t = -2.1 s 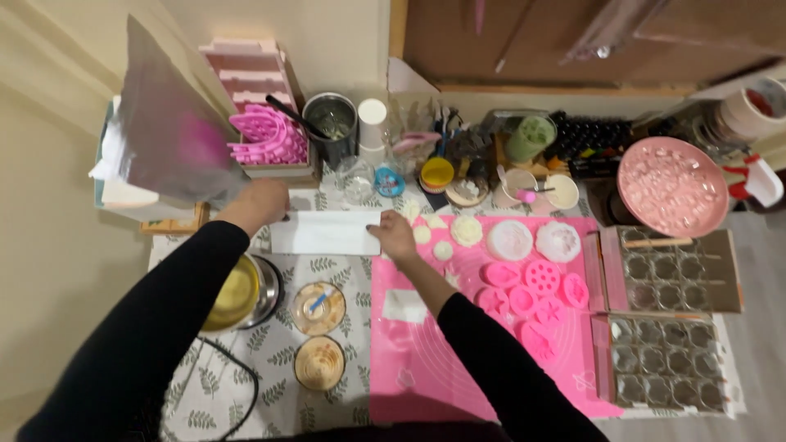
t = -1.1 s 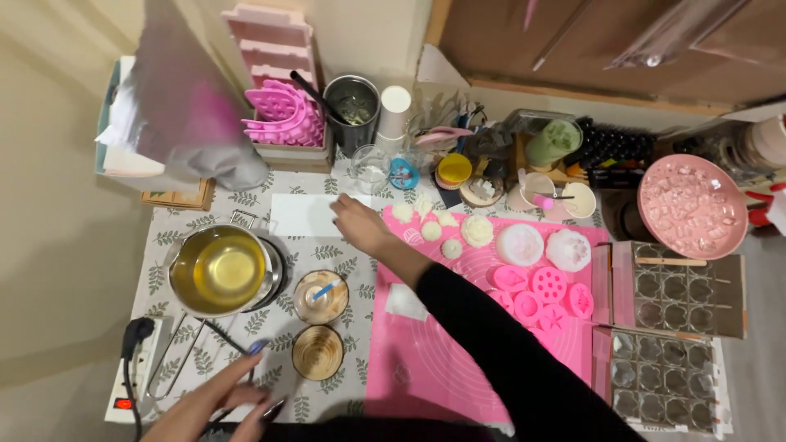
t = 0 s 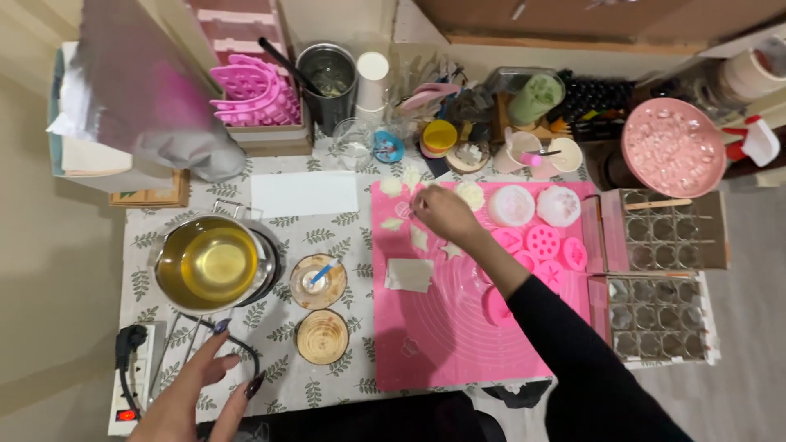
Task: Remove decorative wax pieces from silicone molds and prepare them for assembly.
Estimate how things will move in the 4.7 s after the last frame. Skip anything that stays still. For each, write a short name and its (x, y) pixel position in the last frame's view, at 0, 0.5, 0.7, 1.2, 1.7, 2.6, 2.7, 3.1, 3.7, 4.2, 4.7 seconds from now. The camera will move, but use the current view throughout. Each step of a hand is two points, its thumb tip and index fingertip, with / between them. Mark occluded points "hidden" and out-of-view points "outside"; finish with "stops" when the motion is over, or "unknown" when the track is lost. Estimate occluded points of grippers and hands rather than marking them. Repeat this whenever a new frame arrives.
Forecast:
wax conch shell: (419, 238) (413, 231) (415, 234) (308, 180) (266, 176) (265, 189) stops
wax conch shell: (432, 180) (432, 180) (432, 180) (432, 180) (432, 180) (432, 180) (432, 180) (422, 183) (426, 180) (399, 184) (369, 189)
left hand: (247, 390)/(215, 334) (277, 359)/(257, 305) (261, 363)/(243, 317) (219, 368)/(205, 325) (241, 394)/(228, 340) (308, 366)/(295, 309) (312, 375)/(300, 319) (303, 371)/(292, 320) (308, 369)/(299, 316) (311, 362)/(306, 306) (318, 354)/(314, 301)
right hand: (413, 216)/(415, 205) (413, 242)/(419, 223) (411, 243)/(417, 227) (305, 190)/(311, 175) (256, 188)/(267, 174) (427, 187)/(442, 182) (425, 187)/(441, 181) (421, 192)/(435, 184) (432, 190)/(434, 173) (439, 179)/(444, 166) (375, 198)/(375, 187)

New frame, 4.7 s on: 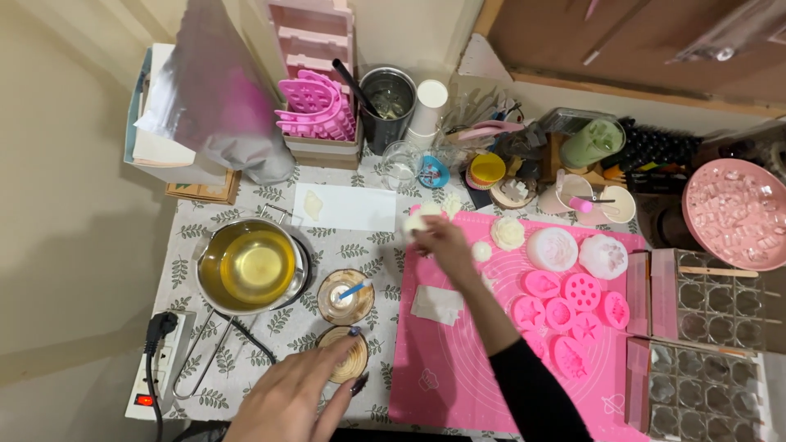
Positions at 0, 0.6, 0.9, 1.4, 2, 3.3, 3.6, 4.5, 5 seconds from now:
wax conch shell: (414, 223) (328, 212) (328, 209) (336, 204) (335, 211) stops
spiky wax seashell: (451, 205) (451, 205) (451, 205) (451, 205) (451, 205) (417, 222) (356, 206) (356, 213) (356, 213)
left hand: (344, 386)/(349, 330) (315, 398)/(315, 342) (315, 400)/(312, 348) (316, 396)/(314, 342) (325, 365)/(326, 324) (328, 357)/(330, 318) (293, 373)/(300, 331) (291, 356)/(296, 317) (312, 353)/(318, 312)
right hand: (417, 232)/(418, 221) (340, 215)/(332, 207) (339, 211)/(336, 200) (345, 210)/(348, 198) (401, 237)/(407, 218) (421, 227)/(430, 215) (362, 212)/(367, 203) (396, 219)/(404, 208) (421, 235)/(443, 220)

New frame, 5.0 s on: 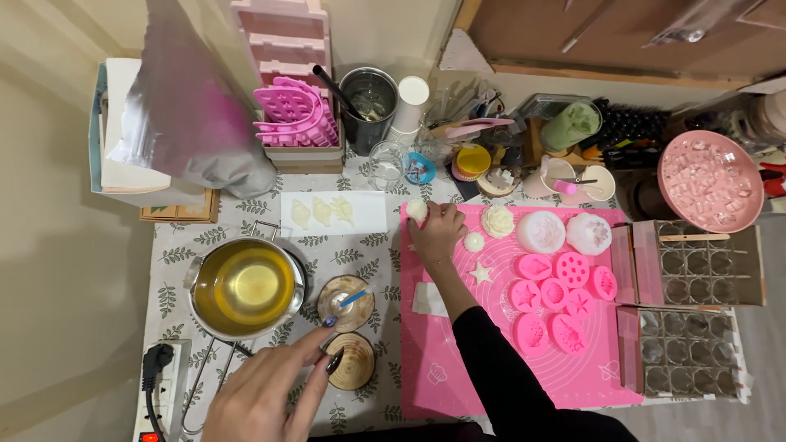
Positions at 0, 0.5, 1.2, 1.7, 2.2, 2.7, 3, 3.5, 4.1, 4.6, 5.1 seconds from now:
wax scallop shell: (416, 210) (415, 207) (415, 208) (406, 212) (368, 205) (366, 212) stops
small round wax flower: (444, 228) (444, 228) (444, 228) (444, 228) (444, 228) (444, 228) (444, 228) (451, 237) (443, 232) (397, 235) (451, 235)
left hand: (322, 362)/(322, 320) (321, 364)/(319, 322) (322, 366)/(325, 320) (327, 368)/(326, 320) (319, 368)/(321, 324) (329, 369)/(322, 312) (384, 340)/(373, 330) (442, 373)/(437, 327) (437, 368)/(427, 330) (437, 369)/(430, 330) (412, 358)/(405, 341)
right hand: (409, 222)/(429, 204) (408, 217)/(424, 197) (408, 221)/(424, 198) (406, 215)/(412, 205) (373, 205)/(377, 198) (402, 241)/(403, 230) (431, 299)/(428, 295) (438, 250)/(444, 217) (436, 242)/(437, 217) (387, 245)/(391, 214) (433, 246)/(446, 216)

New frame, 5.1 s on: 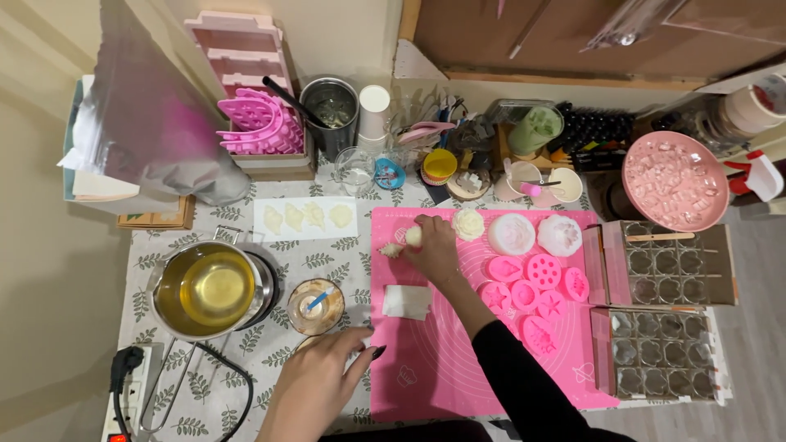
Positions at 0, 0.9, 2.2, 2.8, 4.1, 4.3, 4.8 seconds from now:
small round wax flower: (414, 236) (410, 232) (410, 232) hidden (407, 234) (410, 230) (379, 296)
yellow silicone cupcake liner: (440, 163) (434, 162) (403, 313) (376, 205) (368, 208) stops
orange silicone cupcake liner: hidden (426, 170) (391, 313) (379, 329) (370, 302) (369, 300) (379, 294)
left hand: (367, 353)/(364, 337) (365, 341)/(362, 315) (376, 302)/(395, 293) (357, 317)/(383, 310) (348, 298)/(375, 282) (348, 296)/(372, 280) (359, 292)/(381, 280)
right hand: (404, 249)/(416, 220) (436, 173)/(435, 168) (407, 307)/(401, 311) (385, 209)/(383, 208) (408, 245)/(411, 223) (405, 243)/(414, 218) (382, 317)/(377, 281)

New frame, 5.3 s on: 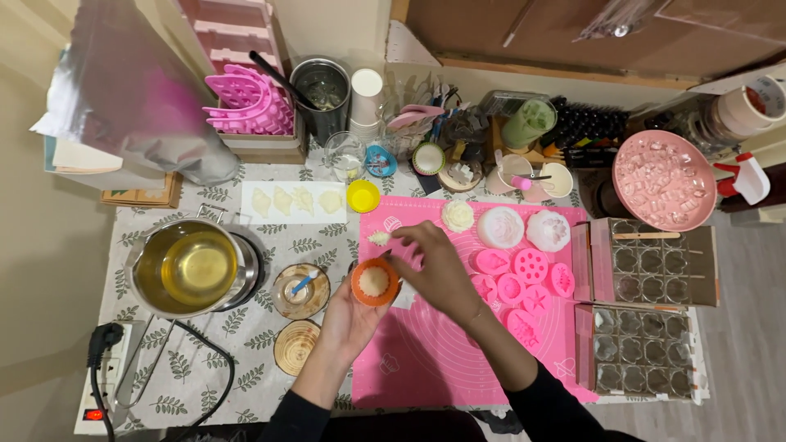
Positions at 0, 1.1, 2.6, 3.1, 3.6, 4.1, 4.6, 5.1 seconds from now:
small round wax flower: (373, 282) (391, 202) stops
white wax flower ball: hidden hidden (424, 240) (436, 235) (444, 247) (449, 251) (412, 231) (404, 227)
yellow silicone cupcake liner: (362, 195) (362, 195) (387, 236) (393, 264) (356, 212) (355, 200) stops
orange silicone cupcake liner: (375, 282) (392, 200) stops
left hand: (354, 274)/(377, 263) (363, 212)/(374, 209) (373, 242)/(380, 242) (378, 256)/(385, 248) (347, 211)/(351, 218) (351, 210)/(352, 218) (400, 236)/(414, 240) (392, 230)/(403, 226)
right hand: (389, 265)/(391, 239) (413, 194)/(411, 192) (421, 251)/(428, 229) (444, 238)/(445, 226) (455, 246)/(453, 236) (461, 252)/(458, 242) (422, 231)/(418, 220) (459, 134)/(461, 121)

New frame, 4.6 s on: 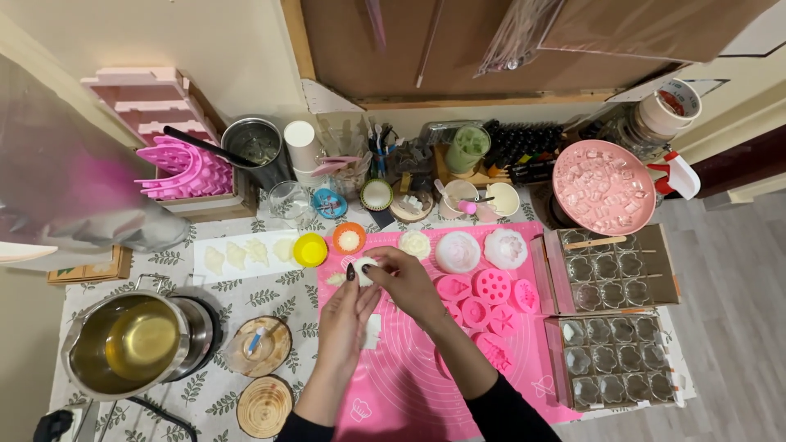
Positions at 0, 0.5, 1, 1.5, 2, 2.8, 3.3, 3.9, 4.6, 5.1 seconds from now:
white wax flower ball: (362, 270) (352, 268) (356, 248) (371, 239) (368, 238) (371, 239) (371, 242) (367, 240) (377, 272) (337, 311)
thin blue craft tool: hidden hidden hidden (433, 138) (390, 140) hidden hidden hidden hidden hidden
small white craft tool: hidden hidden hidden hidden hidden (387, 128) (399, 131) (402, 128) (458, 251) (398, 312)
left hand: (350, 278)/(367, 278) (339, 274)/(350, 267) (342, 252)/(358, 247) (357, 241)/(371, 235) (355, 240)/(368, 233) (357, 240)/(370, 235) (359, 242)/(373, 238) (354, 241)/(369, 237) (359, 279)/(378, 270) (320, 324)/(337, 309)
right hand: (369, 270)/(366, 258) (396, 170)/(398, 157) (385, 137)/(387, 133) (463, 140)/(461, 133) (385, 141)/(391, 128) (374, 132)/(383, 125) (415, 124)/(417, 116) (403, 134)/(398, 129) (464, 264)/(454, 249) (420, 326)/(407, 306)

